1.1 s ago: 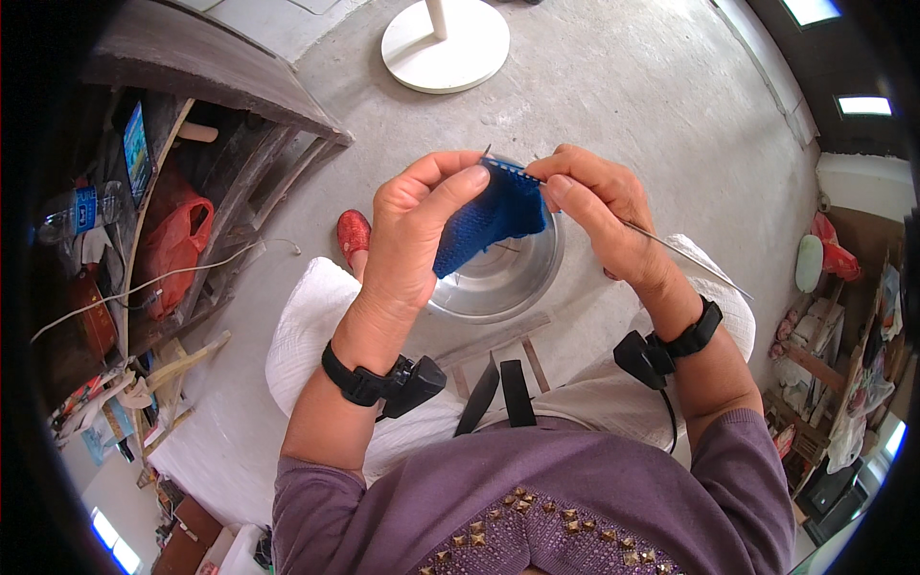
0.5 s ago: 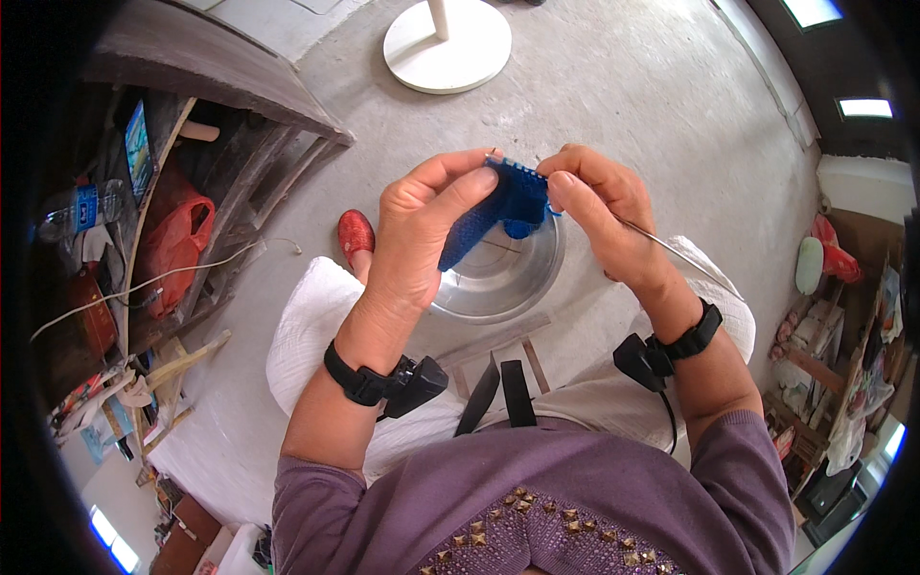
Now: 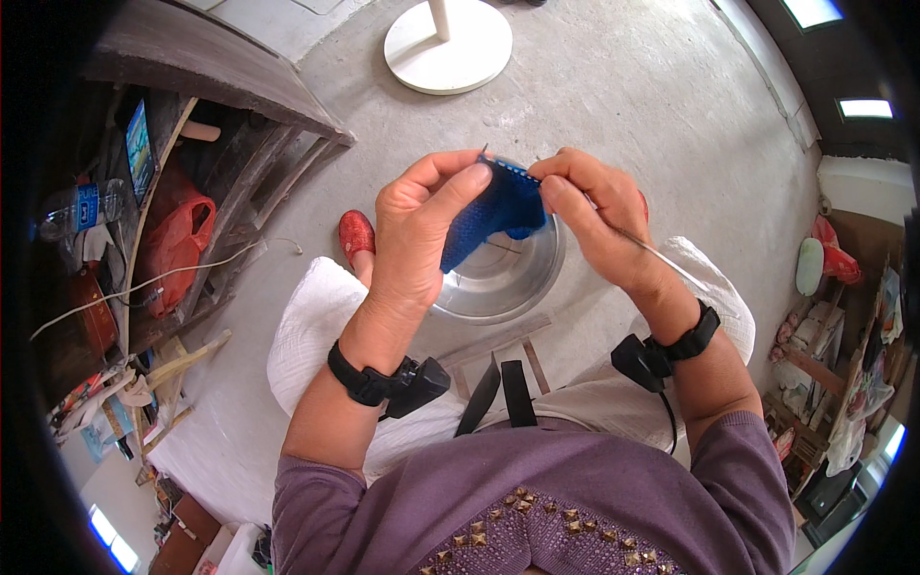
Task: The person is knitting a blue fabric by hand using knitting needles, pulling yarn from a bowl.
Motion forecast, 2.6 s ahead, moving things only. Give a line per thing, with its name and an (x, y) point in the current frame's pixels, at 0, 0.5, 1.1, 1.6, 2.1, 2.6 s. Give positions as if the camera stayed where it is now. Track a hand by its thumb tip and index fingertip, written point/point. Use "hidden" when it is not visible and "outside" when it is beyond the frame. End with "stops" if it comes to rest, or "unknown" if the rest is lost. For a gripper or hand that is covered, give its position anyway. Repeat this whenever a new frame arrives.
blue knitted fabric: (492, 211) (512, 213) (490, 209) (501, 220) (492, 207) (489, 207)
long metal knitting needle: (621, 233) (617, 259) (611, 238) (626, 229) (628, 222) (607, 256)
left hand: (478, 171)/(486, 158) (507, 190)/(517, 179) (475, 165)/(480, 152) (488, 179)/(502, 167) (474, 170)/(482, 154) (473, 170)/(477, 158)
right hand: (546, 187)/(533, 185) (505, 221)/(531, 166) (540, 193)/(534, 178) (546, 190)/(529, 188) (553, 185)/(533, 189) (536, 196)/(532, 183)

